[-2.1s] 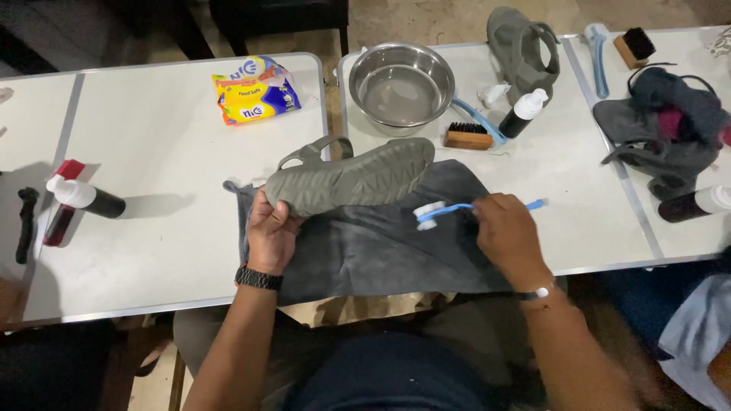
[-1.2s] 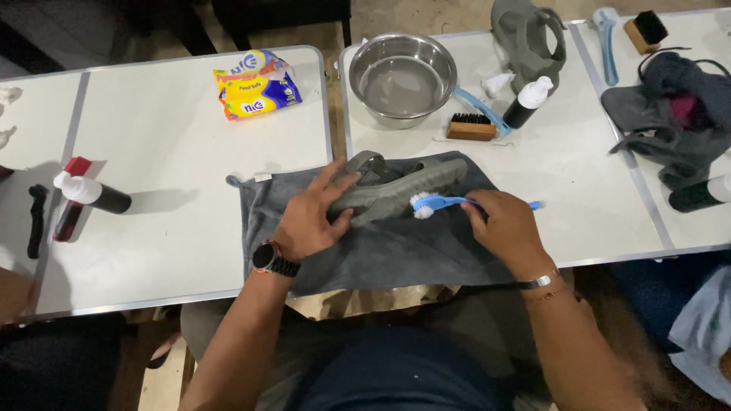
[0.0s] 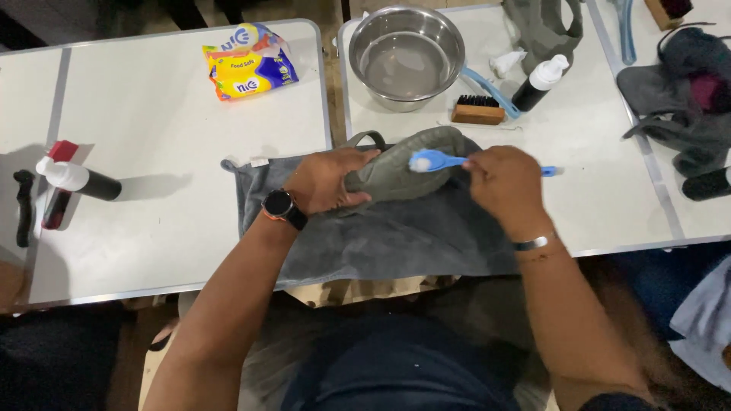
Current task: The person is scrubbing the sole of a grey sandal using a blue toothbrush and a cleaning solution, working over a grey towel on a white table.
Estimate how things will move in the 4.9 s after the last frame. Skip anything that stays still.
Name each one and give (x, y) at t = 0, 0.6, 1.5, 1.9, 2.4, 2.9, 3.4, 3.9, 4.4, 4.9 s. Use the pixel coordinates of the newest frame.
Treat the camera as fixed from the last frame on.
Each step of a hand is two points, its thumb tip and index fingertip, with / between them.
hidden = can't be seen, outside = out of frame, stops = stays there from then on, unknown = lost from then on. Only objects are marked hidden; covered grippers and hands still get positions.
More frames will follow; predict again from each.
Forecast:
blue scrubbing brush with white bristles: (473, 164) (444, 172) (472, 163) (424, 183) (427, 184) (443, 184) (466, 177) (488, 161) (480, 155) (443, 161)
left hand: (371, 194)/(377, 150) (370, 198)/(374, 149) (367, 210)/(373, 153) stops
right hand: (468, 162)/(469, 161) (443, 175)/(440, 173) (471, 162)/(474, 163) (422, 184)/(427, 190) (426, 186)/(435, 193) (440, 186)/(446, 188) (465, 183)/(469, 180) (491, 162)/(494, 167) (481, 158)/(486, 159) (442, 162)/(448, 167)

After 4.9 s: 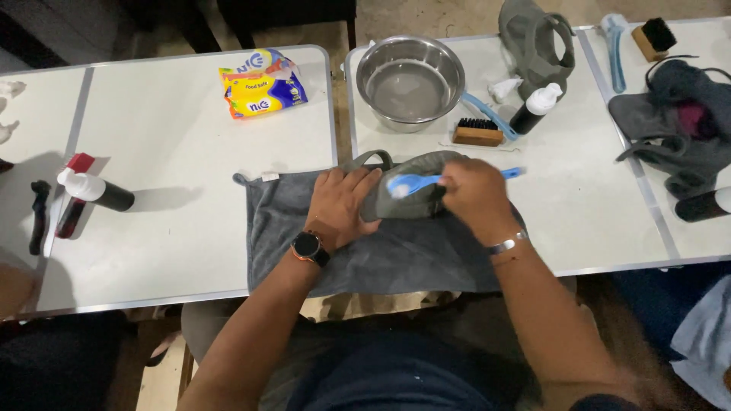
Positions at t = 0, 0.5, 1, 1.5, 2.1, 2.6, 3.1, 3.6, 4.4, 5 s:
blue scrubbing brush with white bristles: (444, 179) (427, 184) (423, 202) (433, 197) (429, 207) (431, 210) (432, 217) (422, 224) (469, 180) (468, 186)
right hand: (444, 180)/(449, 185) (417, 183)/(432, 193) (417, 204)/(426, 209) (430, 201)/(437, 203) (425, 210)/(433, 217) (425, 213)/(434, 219) (426, 219)/(434, 226) (417, 225)/(427, 233) (466, 180)/(471, 187) (470, 188)/(471, 194)

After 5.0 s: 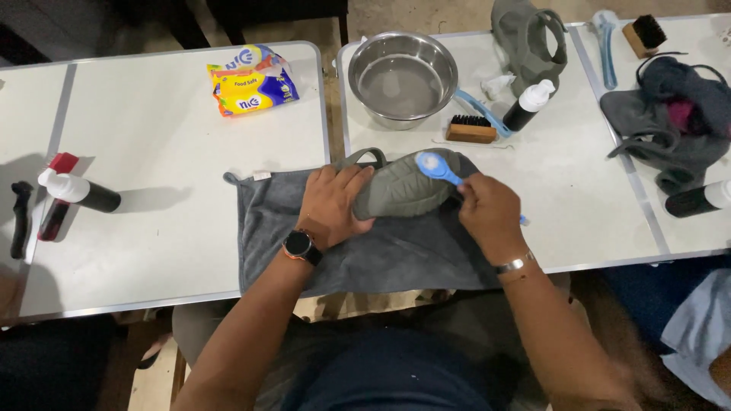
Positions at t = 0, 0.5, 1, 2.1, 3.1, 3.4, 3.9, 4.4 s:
blue scrubbing brush with white bristles: (463, 184) (474, 179) (473, 178) (484, 177) (478, 184) (462, 213) (471, 210) (480, 196)
right hand: (464, 186)/(465, 191) (475, 181)/(476, 186) (473, 179)/(474, 182) (484, 178)/(486, 181) (479, 187)/(478, 186) (460, 212)/(463, 215) (468, 208)/(471, 212) (482, 197)/(481, 201)

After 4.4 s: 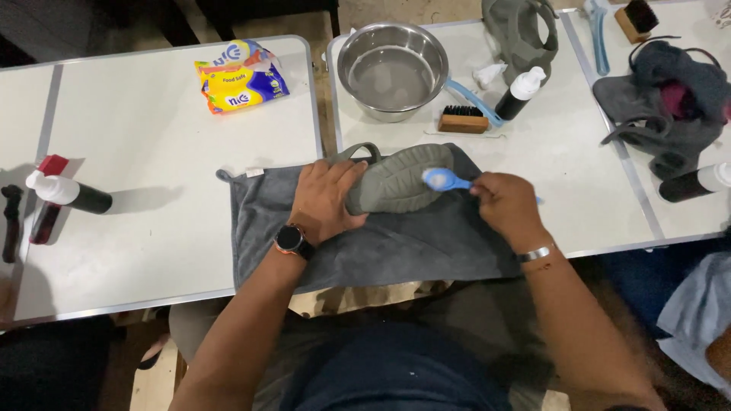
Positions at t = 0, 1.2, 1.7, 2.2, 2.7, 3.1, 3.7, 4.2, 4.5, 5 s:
blue scrubbing brush with white bristles: (473, 186) (469, 191) (492, 179) (496, 174) (453, 196) (462, 190) (457, 193) (493, 179) (439, 202) (479, 188)
right hand: (475, 187)/(475, 191) (475, 187)/(474, 195) (494, 177)/(491, 185) (501, 174)/(498, 175) (457, 196)/(457, 202) (466, 194)/(465, 196) (457, 195)/(459, 199) (499, 182)/(495, 184) (444, 207)/(442, 208) (481, 195)/(480, 195)

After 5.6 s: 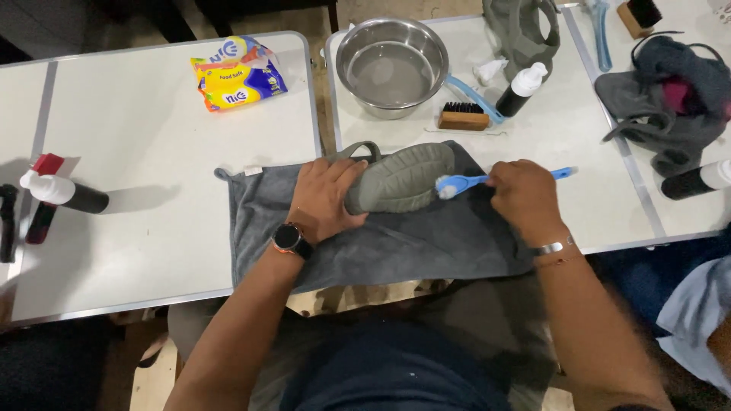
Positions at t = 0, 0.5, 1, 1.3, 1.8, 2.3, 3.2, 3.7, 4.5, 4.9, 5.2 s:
blue scrubbing brush with white bristles: (495, 179) (469, 187) (437, 204) (492, 177) (442, 207) (498, 184) (443, 206) (463, 195) (449, 204) (453, 199) (466, 185)
right hand: (498, 183)/(494, 185) (473, 194)/(472, 193) (440, 204)/(440, 211) (495, 182)/(494, 181) (443, 207)/(443, 213) (499, 186)/(496, 187) (444, 206)/(447, 212) (461, 195)/(464, 197) (451, 204)/(450, 208) (453, 201)/(455, 202) (466, 186)/(467, 188)

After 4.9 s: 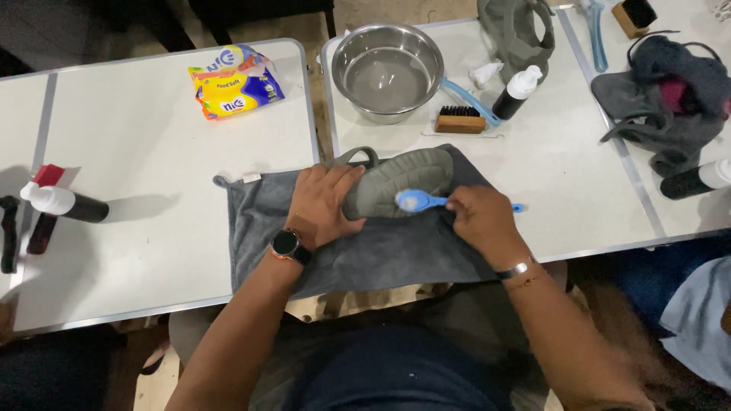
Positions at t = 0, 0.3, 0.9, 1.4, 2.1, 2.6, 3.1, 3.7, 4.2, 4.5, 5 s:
blue scrubbing brush with white bristles: (450, 203) (463, 188) (430, 219) (439, 203) (429, 204) (424, 209) (418, 216) (453, 184) (456, 181) (442, 207) (447, 204)
right hand: (450, 205)/(453, 206) (463, 190)/(464, 191) (428, 222)/(430, 223) (438, 206)/(442, 207) (426, 206)/(430, 213) (419, 212)/(426, 217) (416, 219)/(422, 225) (452, 185)/(456, 193) (455, 185)/(459, 187) (442, 210)/(449, 216) (447, 204)/(450, 211)

